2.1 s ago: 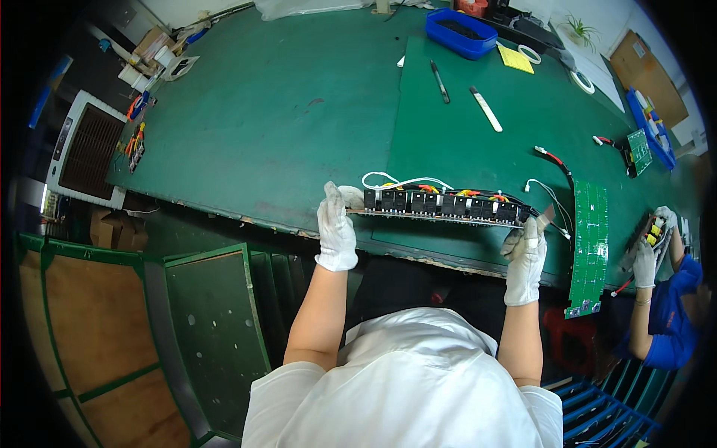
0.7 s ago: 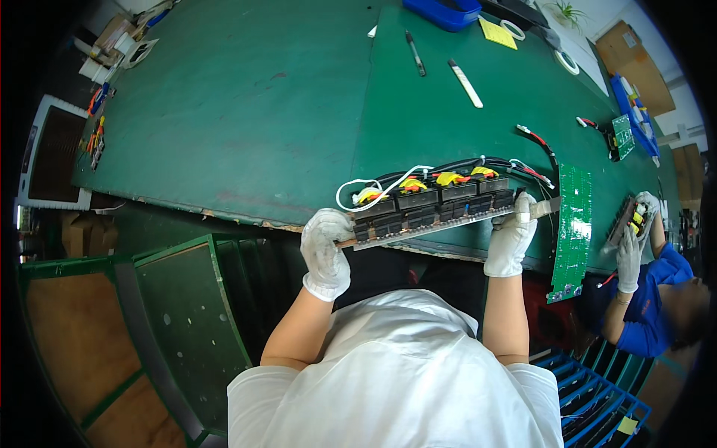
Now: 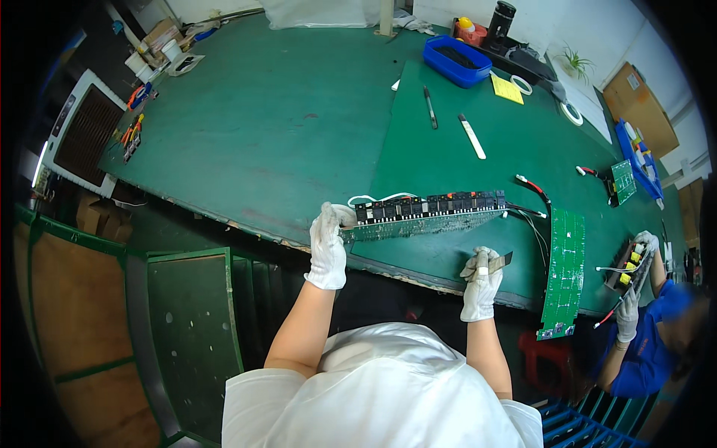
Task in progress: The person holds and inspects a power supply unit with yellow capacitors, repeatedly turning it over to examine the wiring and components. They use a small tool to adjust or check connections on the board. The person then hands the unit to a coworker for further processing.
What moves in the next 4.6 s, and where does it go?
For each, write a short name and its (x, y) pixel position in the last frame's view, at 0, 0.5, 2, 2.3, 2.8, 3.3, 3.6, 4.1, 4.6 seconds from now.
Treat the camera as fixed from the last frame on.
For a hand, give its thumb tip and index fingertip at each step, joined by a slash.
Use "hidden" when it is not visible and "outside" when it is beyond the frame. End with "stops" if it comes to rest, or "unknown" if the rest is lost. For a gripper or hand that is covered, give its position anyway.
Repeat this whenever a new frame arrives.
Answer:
circuit board with yellow components and wires: (426, 215) (424, 215) (459, 216) (467, 215) (486, 222) (498, 229) (507, 231) (481, 214) (487, 214)
small metal blade tool with taped handle: (493, 264) (483, 268) (509, 254) (515, 240) (527, 244) (530, 250) (554, 239) (533, 229) (526, 246)
left hand: (325, 204)/(351, 220) (323, 203)/(349, 207) (374, 201)/(369, 216) (373, 195)/(388, 213) (430, 234)/(403, 233) (460, 249)/(421, 245) (476, 257)/(429, 253) (411, 204)/(400, 211) (413, 199)/(402, 210)
right hand: (483, 251)/(477, 251) (471, 255)/(468, 253) (506, 268)/(520, 254) (514, 260)/(523, 250) (527, 266)/(538, 252) (531, 272)/(542, 255) (558, 260)/(562, 250) (527, 252)/(534, 239) (529, 265)/(533, 253)

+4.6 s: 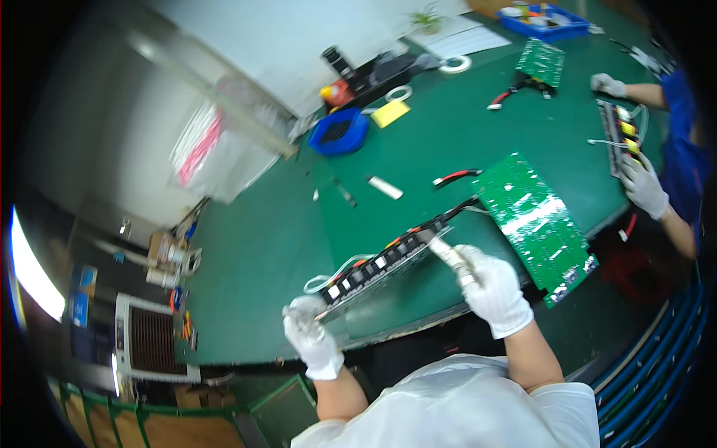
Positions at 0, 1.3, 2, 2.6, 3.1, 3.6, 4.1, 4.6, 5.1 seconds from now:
circuit board with yellow components and wires: (379, 267) (395, 267) (378, 271) (375, 271) (386, 265) (401, 270) (424, 286) (558, 243) (596, 204)
small metal blade tool with taped handle: (446, 253) (385, 309) (392, 326) (461, 263) (478, 269) (461, 312) (500, 341) (600, 371) (617, 367)
left hand: (286, 316)/(318, 310) (298, 318)/(321, 316) (297, 317)/(309, 320) (305, 326)/(290, 303) (307, 306)/(322, 313) (369, 325)/(359, 316) (434, 320)/(431, 312) (616, 274)/(612, 268) (626, 281)/(621, 275)
right hand: (462, 266)/(460, 251) (420, 341)/(391, 314) (419, 342)/(403, 315) (464, 281)/(462, 254) (471, 279)/(468, 268) (458, 315)/(455, 303) (502, 350)/(491, 337) (596, 384)/(599, 348) (617, 380)/(618, 353)

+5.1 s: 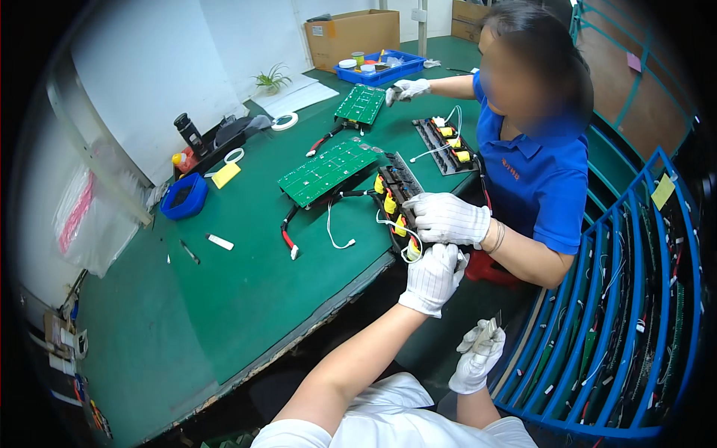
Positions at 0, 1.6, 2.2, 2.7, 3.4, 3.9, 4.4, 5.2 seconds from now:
small metal blade tool with taped handle: (487, 333) (493, 297) (487, 302) (485, 301) (489, 234) (479, 191) (430, 172) (453, 170)
right hand: (492, 343)/(484, 322) (481, 305)/(494, 287) (476, 309)/(486, 295) (474, 308)/(483, 295) (486, 249)/(496, 230) (479, 201)/(487, 197) (437, 177)/(443, 176) (446, 179)/(454, 176)

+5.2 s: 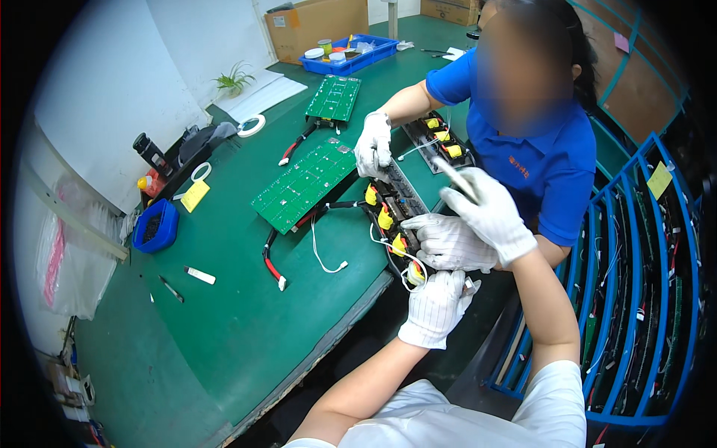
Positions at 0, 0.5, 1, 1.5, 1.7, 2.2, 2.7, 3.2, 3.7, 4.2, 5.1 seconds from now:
circuit board with yellow components and wires: (401, 224) (403, 224) (404, 220) (412, 229) (412, 227) (415, 234) stops
small metal blade tool with taped handle: (456, 179) (475, 204) (471, 203) (473, 257) (473, 251) (519, 273) (453, 347) (436, 349) (347, 350) (306, 330) (298, 336)
left hand: (474, 287)/(461, 279) (472, 284)/(462, 279) (467, 283)/(463, 268) (458, 287)/(461, 265) (459, 287)/(462, 268) (461, 287)/(462, 271) (462, 295)/(467, 267) (368, 304)/(366, 294) (223, 348)/(216, 341) (212, 363)/(214, 358) (212, 363)/(212, 360)
right hand: (450, 192)/(456, 186) (475, 219)/(465, 205) (467, 220)/(456, 219) (485, 273)/(490, 261) (488, 261)/(490, 256) (515, 286)/(511, 276) (458, 345)/(450, 343) (438, 347)/(430, 345) (343, 347)/(342, 342) (301, 334)/(302, 330) (298, 346)/(296, 336)

